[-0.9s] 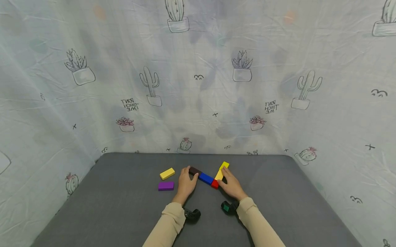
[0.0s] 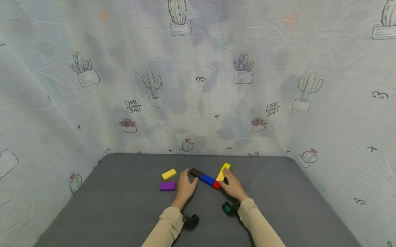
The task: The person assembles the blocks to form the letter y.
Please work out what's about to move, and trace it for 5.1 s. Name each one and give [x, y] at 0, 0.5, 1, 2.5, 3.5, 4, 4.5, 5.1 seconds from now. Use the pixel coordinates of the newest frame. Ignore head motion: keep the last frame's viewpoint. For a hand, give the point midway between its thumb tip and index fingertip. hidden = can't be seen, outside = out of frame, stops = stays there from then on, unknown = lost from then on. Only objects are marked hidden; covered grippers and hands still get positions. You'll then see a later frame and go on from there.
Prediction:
purple block: [168, 186] [168, 186] [168, 186] [169, 186] [171, 182] [177, 182] [182, 185] [196, 195]
left hand: [190, 175] [189, 180] [182, 186] [165, 188] [167, 184] [173, 184] [179, 187] [195, 196]

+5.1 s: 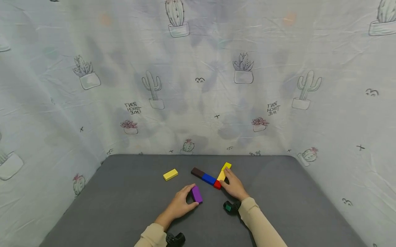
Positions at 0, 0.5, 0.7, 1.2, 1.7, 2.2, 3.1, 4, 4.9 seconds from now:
purple block: [197, 194] [207, 196] [210, 197] [210, 194] stops
left hand: [195, 195] [205, 197] [208, 197] [206, 196] [208, 195] [209, 194] [209, 196] [204, 192] [179, 180]

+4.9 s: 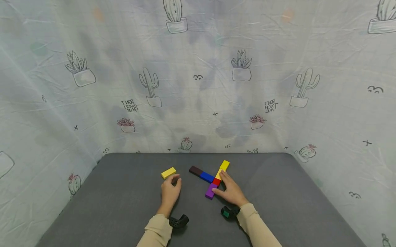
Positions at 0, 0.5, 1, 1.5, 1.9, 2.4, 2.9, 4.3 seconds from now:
yellow block: [168, 173] [168, 173] [172, 173] [170, 173] [166, 175] [165, 176] [165, 176] [161, 177]
left hand: [178, 178] [174, 174] [175, 172] [171, 173] [167, 174] [164, 176] [163, 177] [159, 177]

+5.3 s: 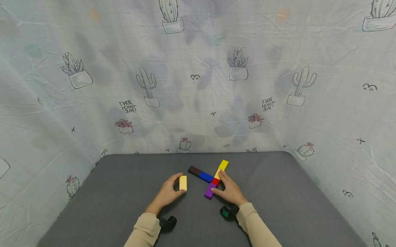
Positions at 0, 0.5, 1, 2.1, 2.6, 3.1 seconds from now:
yellow block: [183, 183] [196, 195] [199, 200] [203, 203] stops
left hand: [182, 183] [196, 194] [200, 200] [204, 203] stops

